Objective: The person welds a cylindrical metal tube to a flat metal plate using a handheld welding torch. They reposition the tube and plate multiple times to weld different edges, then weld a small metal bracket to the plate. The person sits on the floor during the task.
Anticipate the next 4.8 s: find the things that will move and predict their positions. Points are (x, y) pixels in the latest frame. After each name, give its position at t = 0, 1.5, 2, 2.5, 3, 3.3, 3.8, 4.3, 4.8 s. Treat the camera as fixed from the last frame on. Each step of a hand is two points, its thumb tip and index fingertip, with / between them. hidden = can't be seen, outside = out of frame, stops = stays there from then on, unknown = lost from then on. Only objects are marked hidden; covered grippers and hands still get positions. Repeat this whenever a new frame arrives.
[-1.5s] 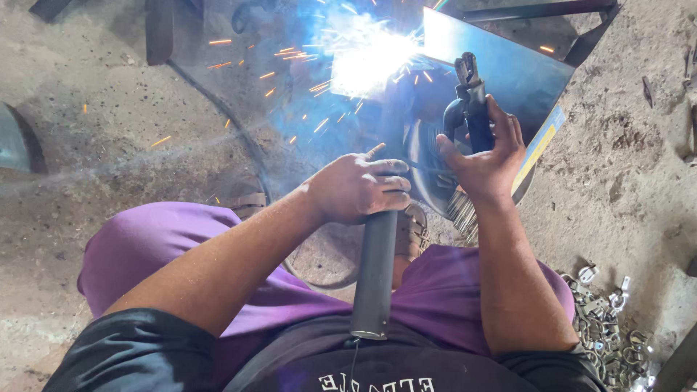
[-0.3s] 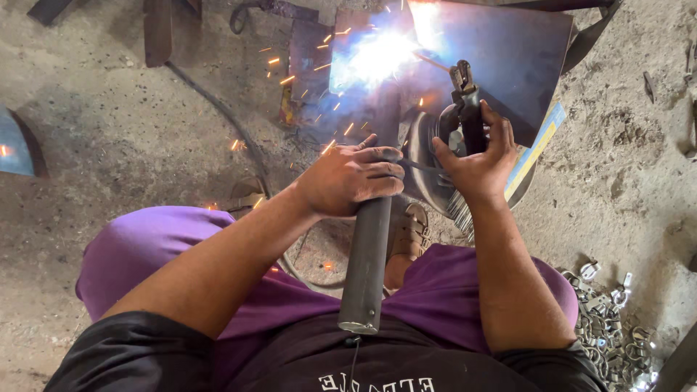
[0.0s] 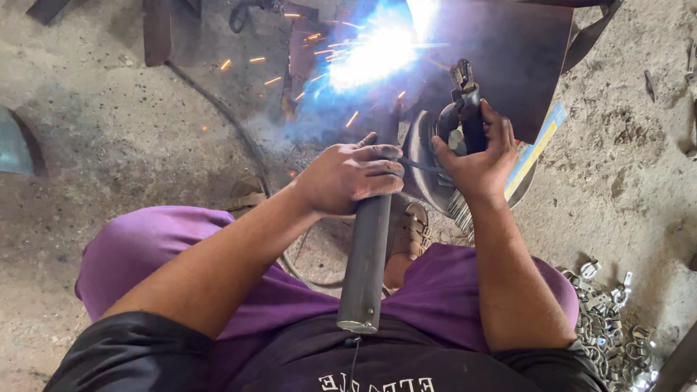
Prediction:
left hand: (382, 197)/(396, 185) (384, 188)/(391, 170) (383, 185)/(390, 170) (389, 180)/(390, 165) (388, 180)/(390, 166) (387, 182)/(387, 168) (385, 186)/(389, 173) (383, 186)/(389, 174) (382, 191)/(389, 178)
right hand: (438, 142)/(482, 105) (441, 133)/(478, 110) (435, 138)/(478, 109) (428, 142)/(470, 115) (429, 143)/(470, 115) (436, 136)/(474, 108) (427, 137)/(471, 108) (434, 133)/(480, 101) (433, 136)/(477, 102)

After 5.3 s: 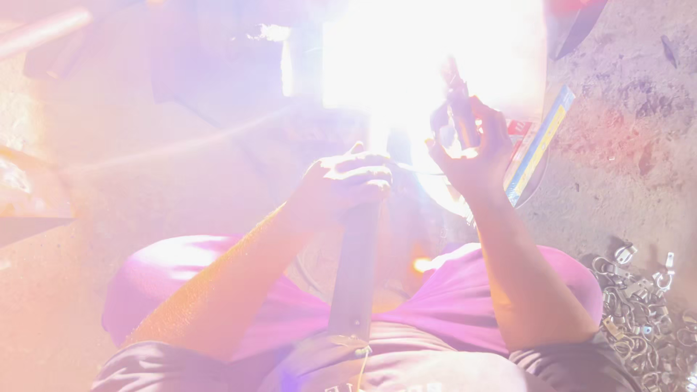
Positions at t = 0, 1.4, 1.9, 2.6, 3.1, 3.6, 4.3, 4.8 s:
welding electrode holder: (460, 107) (463, 105) (568, 101) outside outside (591, 127) (421, 108) (398, 95)
steel hoe with tube handle: (372, 152) (379, 164) (385, 151) (409, 21) outside outside stops
steel hoe with tube handle: (30, 185) (30, 185) (30, 185) (30, 185) (30, 185) (30, 185) (30, 185) outside
left hand: (378, 198)/(383, 191) (390, 202)/(386, 194) (404, 182)/(403, 164) outside outside (141, 152)/(125, 151) (32, 220)/outside (44, 188)/(8, 193)
right hand: (429, 140)/(470, 102) (435, 142)/(478, 97) (555, 119)/(572, 83) outside outside (637, 104)/(600, 108) (423, 83)/(424, 93) (395, 79)/(395, 90)

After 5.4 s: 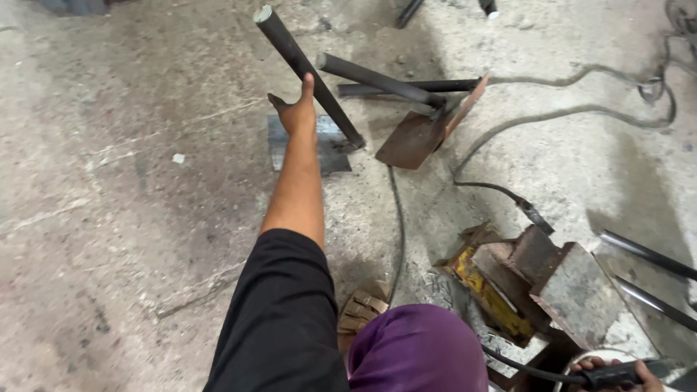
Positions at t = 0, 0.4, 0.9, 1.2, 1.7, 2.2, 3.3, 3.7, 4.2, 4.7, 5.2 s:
welding electrode holder: (621, 373) (629, 390) (609, 368) (613, 377) outside outside outside outside outside (648, 383) (661, 390)
steel hoe with tube handle: (325, 100) (309, 110) (295, 111) (298, 137) (236, 227) (369, 201) (606, 310) (595, 295) (563, 269) (565, 259) (561, 256)
left hand: (311, 64)/(259, 87) (289, 52)/(251, 80) (280, 53)/(252, 57) (270, 83)/(251, 102) (321, 197)/(316, 172) (557, 325)/(564, 271) outside outside outside outside outside
right hand: (640, 352)/(598, 352) (643, 375)/(599, 374) (626, 362)/(598, 359) (630, 354)/(602, 352) (658, 368)/(615, 363) outside outside (648, 388)/outside (630, 384)/(670, 391) (610, 375)/(643, 382) (616, 382)/(665, 390)

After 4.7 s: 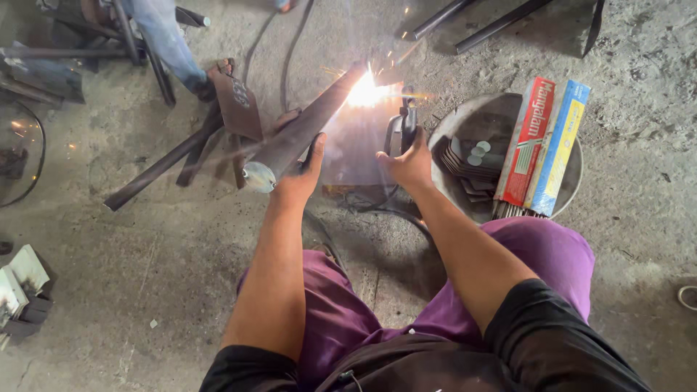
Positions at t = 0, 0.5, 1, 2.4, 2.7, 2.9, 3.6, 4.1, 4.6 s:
welding electrode holder: (407, 125) (404, 124) (402, 127) (400, 125) (401, 126) (400, 126) (398, 127) (395, 128) (399, 144)
steel hoe with tube handle: (321, 114) (322, 113) (323, 112) (325, 115) (325, 116) (324, 116) (321, 116) (333, 114) (380, 94)
left hand: (323, 136)/(301, 117) (330, 140)/(307, 115) (331, 156)/(306, 125) (321, 157)/(308, 132) (321, 156)/(310, 131) (318, 156)/(302, 128) (318, 140)/(308, 127) (329, 137)/(324, 115) (372, 143)/(352, 95)

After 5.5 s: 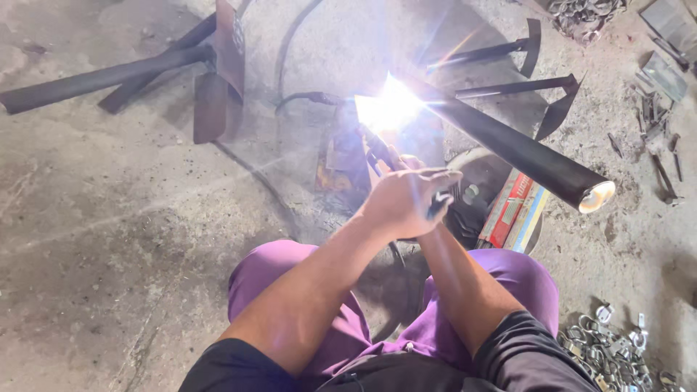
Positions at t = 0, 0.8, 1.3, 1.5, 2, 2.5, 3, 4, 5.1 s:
welding electrode holder: (380, 152) (380, 143) (382, 146) (382, 148) (382, 149) (387, 154) (389, 155) (388, 151) (420, 166)
left hand: (448, 203)/(460, 173) (337, 106)/(332, 95) (339, 108)/(333, 98) (339, 108)/(334, 97) (338, 109)/(332, 98) (233, 76)/(159, 81) (129, 139)/(41, 180) (110, 140)/(19, 189) (113, 133)/(99, 154)
right hand: (387, 171)/(385, 145) (389, 163)/(390, 135) (393, 166)/(392, 139) (392, 168)/(391, 141) (394, 169)/(394, 143) (396, 169)/(396, 143) (397, 171)/(395, 148) (396, 169)/(397, 147) (426, 185)/(431, 157)

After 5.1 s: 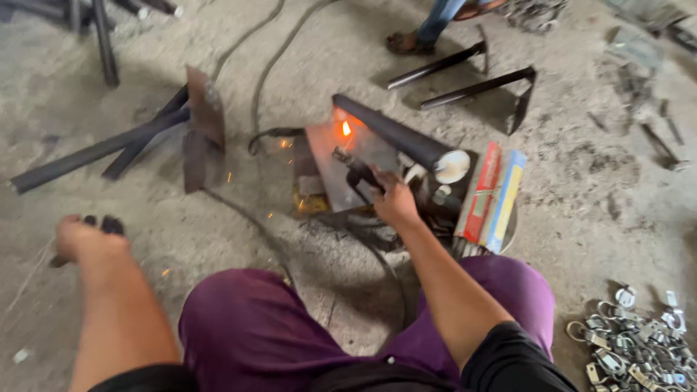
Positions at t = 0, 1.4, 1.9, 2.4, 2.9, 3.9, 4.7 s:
welding electrode holder: (360, 172) (505, 160) (425, 166) (403, 167) stops
steel hoe with tube handle: (381, 133) (329, 128) (302, 152) (296, 155) stops
left hand: (81, 190)/(74, 209) (316, 82)/(277, 84) (264, 146)/(243, 144) (246, 152)/(234, 147) stops
right hand: (370, 189)/(368, 162) (483, 166)/(512, 152) (403, 191)/(437, 157) (384, 189)/(412, 156) (381, 186)/(410, 156) stops

